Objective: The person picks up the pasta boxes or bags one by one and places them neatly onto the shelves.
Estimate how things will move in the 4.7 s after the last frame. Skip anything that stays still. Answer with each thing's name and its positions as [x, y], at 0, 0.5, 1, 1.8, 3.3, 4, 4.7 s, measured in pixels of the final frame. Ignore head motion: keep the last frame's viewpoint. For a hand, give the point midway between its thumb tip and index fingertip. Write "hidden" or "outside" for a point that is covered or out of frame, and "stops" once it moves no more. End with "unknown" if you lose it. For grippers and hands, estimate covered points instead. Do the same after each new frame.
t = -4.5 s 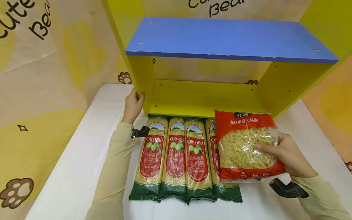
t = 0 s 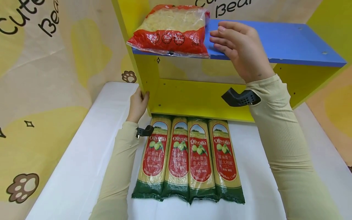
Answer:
right hand: [216, 27] [232, 54] [235, 87] [239, 119] [233, 139] [230, 141] [226, 144]

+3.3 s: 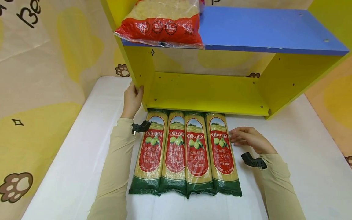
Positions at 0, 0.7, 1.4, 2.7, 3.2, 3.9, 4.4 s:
right hand: [230, 133] [227, 136] [224, 139] [220, 139] stops

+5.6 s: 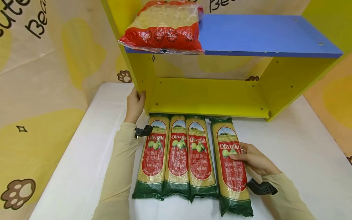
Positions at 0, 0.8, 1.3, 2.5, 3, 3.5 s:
green Olivoilà spaghetti pack: [231, 164] [243, 152] [254, 130] [247, 61] [238, 44] hidden
right hand: [228, 150] [242, 137] [257, 113] [250, 43] [240, 28] unknown

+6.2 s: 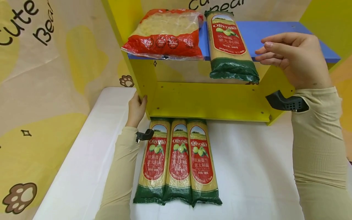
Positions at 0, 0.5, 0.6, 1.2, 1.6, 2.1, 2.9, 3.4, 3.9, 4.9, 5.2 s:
right hand: [262, 43] [263, 72] [261, 79] [242, 109] [236, 121] [232, 132] [224, 141] [219, 144] [216, 147] [209, 153] [208, 153]

